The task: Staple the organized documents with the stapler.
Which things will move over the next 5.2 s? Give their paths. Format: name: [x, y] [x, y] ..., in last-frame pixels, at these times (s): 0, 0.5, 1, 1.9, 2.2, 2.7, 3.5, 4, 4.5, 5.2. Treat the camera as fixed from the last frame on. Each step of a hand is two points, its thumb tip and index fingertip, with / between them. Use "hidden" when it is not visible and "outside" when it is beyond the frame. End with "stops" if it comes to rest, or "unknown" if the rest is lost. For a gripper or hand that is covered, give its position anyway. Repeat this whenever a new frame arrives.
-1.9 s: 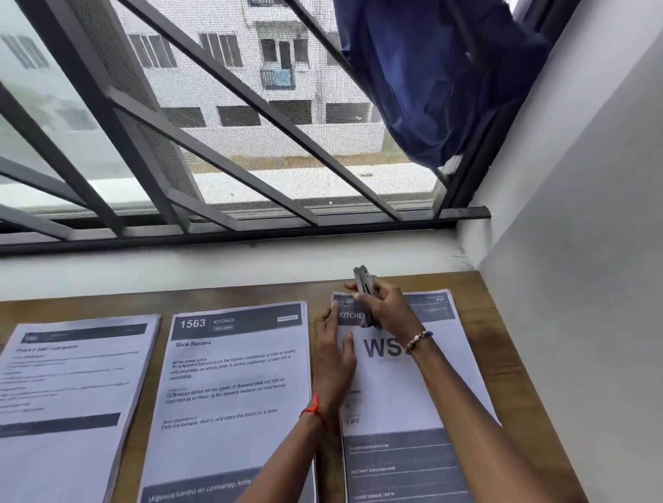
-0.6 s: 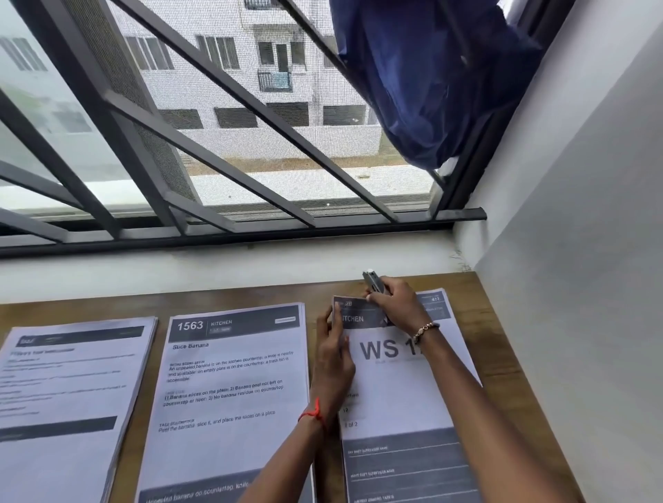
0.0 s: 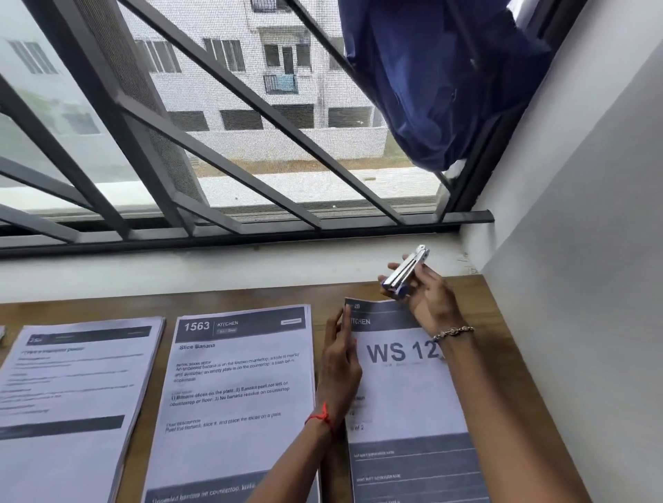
small metal stapler with blue tip: [405, 271] [368, 279] [368, 278] [368, 280] [363, 297] [360, 302] [360, 300] [355, 303] [354, 300] [362, 292]
paper stack titled WS 12: [423, 404] [420, 399] [419, 398] [421, 398] [422, 398] [418, 399] [419, 398] [417, 397] [411, 396] [413, 402]
left hand: [347, 338]/[342, 305] [346, 338]/[344, 304] [344, 338]/[344, 302] [344, 340]/[344, 303] [345, 338]/[344, 301] [341, 338]/[339, 302] [344, 338]/[339, 301] [364, 331]/[342, 297] [359, 325]/[361, 320] [384, 329]/[345, 304]
right hand: [417, 263]/[402, 261] [377, 271]/[361, 268] [376, 269]/[363, 268] [354, 266]/[368, 271] [347, 283]/[358, 290] [350, 295]/[354, 301] [354, 295]/[354, 294] [349, 297]/[345, 290] [347, 296]/[346, 291] [360, 280]/[351, 280]

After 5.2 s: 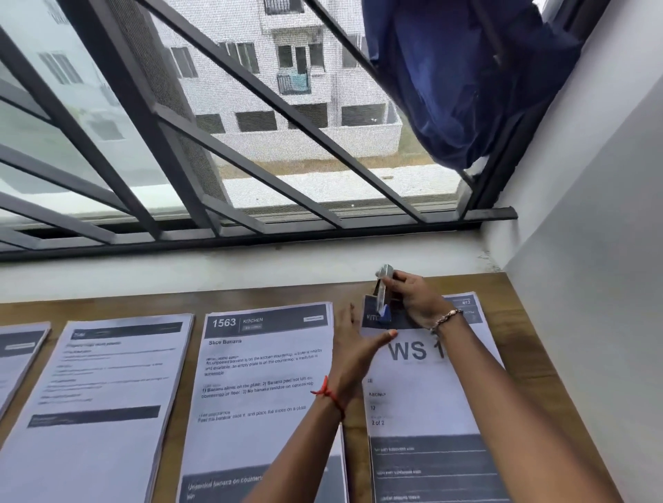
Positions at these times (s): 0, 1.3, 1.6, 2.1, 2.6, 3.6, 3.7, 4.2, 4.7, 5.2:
small metal stapler with blue tip: [383, 290] [305, 311] [329, 321] [288, 302] [233, 307] [238, 311] [238, 310] [249, 294] [253, 307] [232, 299]
paper stack titled 1563 Kitchen: [264, 404] [267, 413] [274, 407] [264, 410] [268, 413] [268, 408] [268, 408] [267, 416] [278, 411] [274, 410]
left hand: [406, 326]/[366, 302] [206, 362]/[205, 345] [209, 354]/[216, 336] [248, 376]/[201, 319] outside/[253, 447] outside/[259, 451] outside/[259, 452] [223, 345]/[211, 326] [214, 329]/[215, 328] [232, 340]/[212, 323]
right hand: [380, 279]/[372, 278] [291, 316]/[292, 324] [321, 335]/[332, 328] [294, 318]/[297, 300] [234, 315]/[239, 301] [243, 321]/[244, 305] [244, 321]/[245, 306] [243, 297]/[234, 284] [246, 309]/[238, 302] [230, 311]/[232, 307]

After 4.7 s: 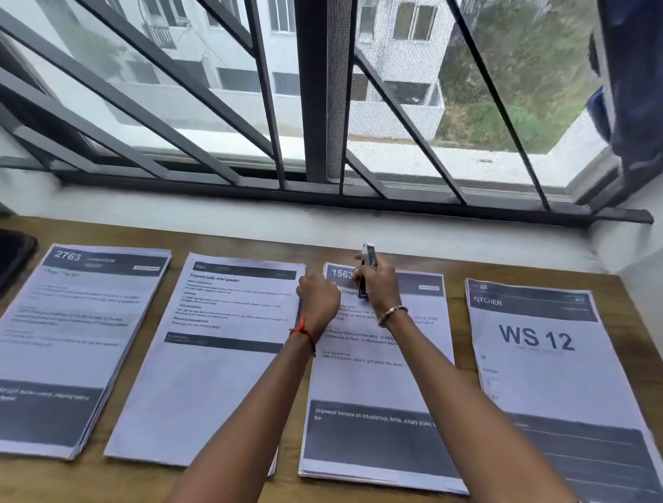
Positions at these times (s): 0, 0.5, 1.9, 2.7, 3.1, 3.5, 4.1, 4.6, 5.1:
small metal stapler with blue tip: [368, 268] [346, 257] [363, 247] [367, 266] [368, 266] [371, 246] [345, 258] [340, 263] [340, 264]
left hand: [329, 282]/[324, 282] [348, 295]/[326, 277] [336, 314]/[323, 296] [326, 281]/[326, 276] [326, 287]/[325, 268] [325, 286]/[326, 267] [325, 286]/[324, 268] [321, 285]/[317, 268] [335, 282]/[329, 267]
right hand: [360, 268]/[354, 260] [345, 268]/[343, 265] [357, 252]/[347, 245] [364, 268]/[356, 263] [365, 265]/[358, 261] [368, 235]/[363, 233] [337, 256]/[343, 258] [331, 261]/[336, 263] [332, 262]/[339, 261]

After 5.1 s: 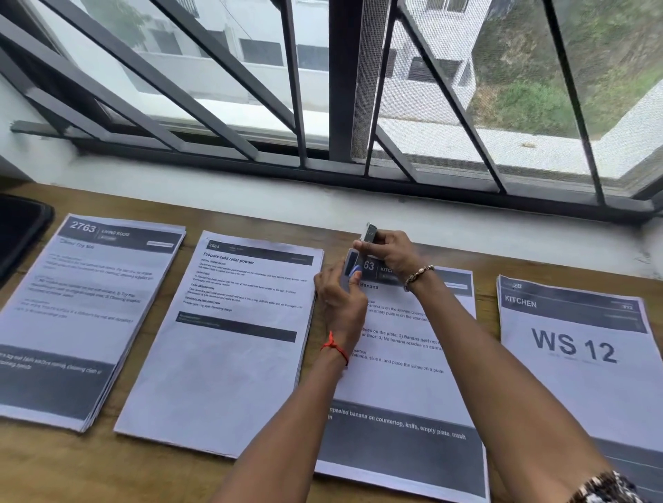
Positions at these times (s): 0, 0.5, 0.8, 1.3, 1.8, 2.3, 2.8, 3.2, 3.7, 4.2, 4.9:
small metal stapler with blue tip: [362, 252] [365, 245] [391, 222] [417, 243] [344, 277] [311, 276] [327, 282] [318, 266] [329, 259] [241, 256] [245, 259]
paper stack with thin dark bands: [235, 336] [235, 336] [235, 336] [235, 336] [235, 336] [237, 337] [245, 336] stops
left hand: [354, 271]/[349, 254] [366, 266]/[344, 256] [371, 265]/[337, 251] [357, 265]/[336, 244] [253, 309]/[254, 294] [166, 296]/[182, 278] [182, 285]/[187, 283] [198, 273]/[203, 269] [198, 273]/[206, 268] [201, 254]/[205, 261] [201, 253]/[196, 245]
right hand: [352, 249]/[360, 249] [357, 239]/[360, 242] [392, 210]/[392, 215] [415, 218]/[404, 232] [336, 246]/[334, 266] [302, 278]/[319, 269] [316, 291]/[315, 296] [310, 281]/[316, 271] [320, 270]/[324, 268] [243, 258]/[244, 264] [244, 266]/[244, 271]

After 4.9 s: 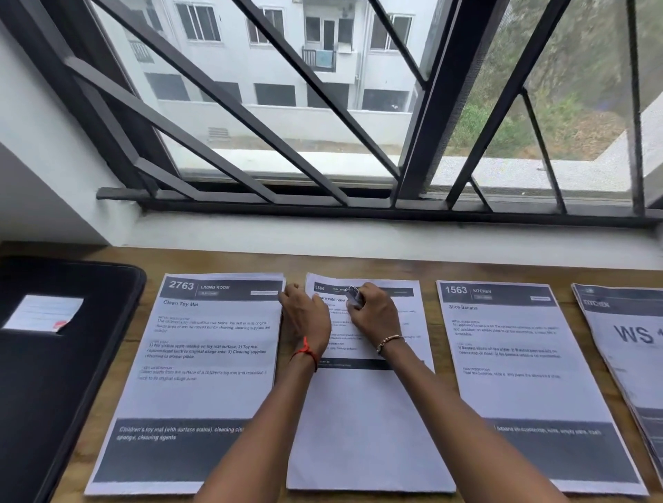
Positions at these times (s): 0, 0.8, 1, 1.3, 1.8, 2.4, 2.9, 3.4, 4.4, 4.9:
small metal stapler with blue tip: [354, 297] [354, 296] [366, 287] [354, 261] [330, 262] [322, 275] [320, 276] [319, 276] [370, 248] [331, 277]
left hand: [310, 296]/[299, 289] [304, 313]/[308, 282] [304, 317]/[311, 282] [301, 316]/[310, 281] [301, 316]/[311, 279] [303, 307]/[308, 276] [322, 295]/[302, 280] [320, 299]/[311, 286] [334, 295]/[296, 273] [255, 304]/[241, 287]
right hand: [351, 303]/[360, 308] [351, 303]/[362, 308] [347, 284]/[362, 295] [354, 235]/[344, 244] [313, 244]/[322, 251] [323, 275]/[318, 271] [316, 272]/[315, 269] [316, 275]/[317, 269] [376, 223]/[372, 234] [325, 255]/[321, 265]

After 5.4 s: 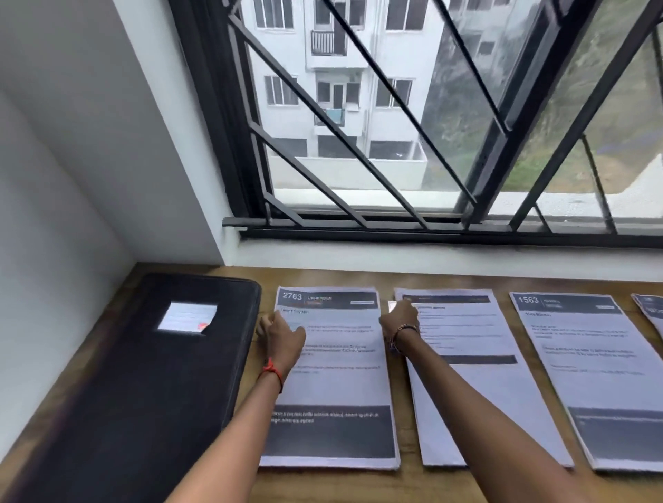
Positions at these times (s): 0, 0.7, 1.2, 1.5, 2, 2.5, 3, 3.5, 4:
small metal stapler with blue tip: [393, 308] [366, 297] [324, 293] [321, 289] [369, 278] [378, 336] [379, 349] [369, 307] [370, 291]
left hand: [299, 327]/[284, 317] [331, 358]/[302, 304] [328, 468]/[340, 392] [330, 456]/[335, 390] [312, 371]/[277, 329] [288, 357]/[265, 337] [288, 360]/[267, 341] [287, 334]/[282, 326] [288, 311]/[281, 309]
right hand: [386, 319]/[394, 308] [371, 306]/[367, 301] [330, 299]/[323, 292] [325, 295]/[317, 287] [366, 294]/[371, 281] [381, 345]/[376, 352] [377, 358]/[373, 353] [371, 320]/[369, 322] [369, 301]/[367, 303]

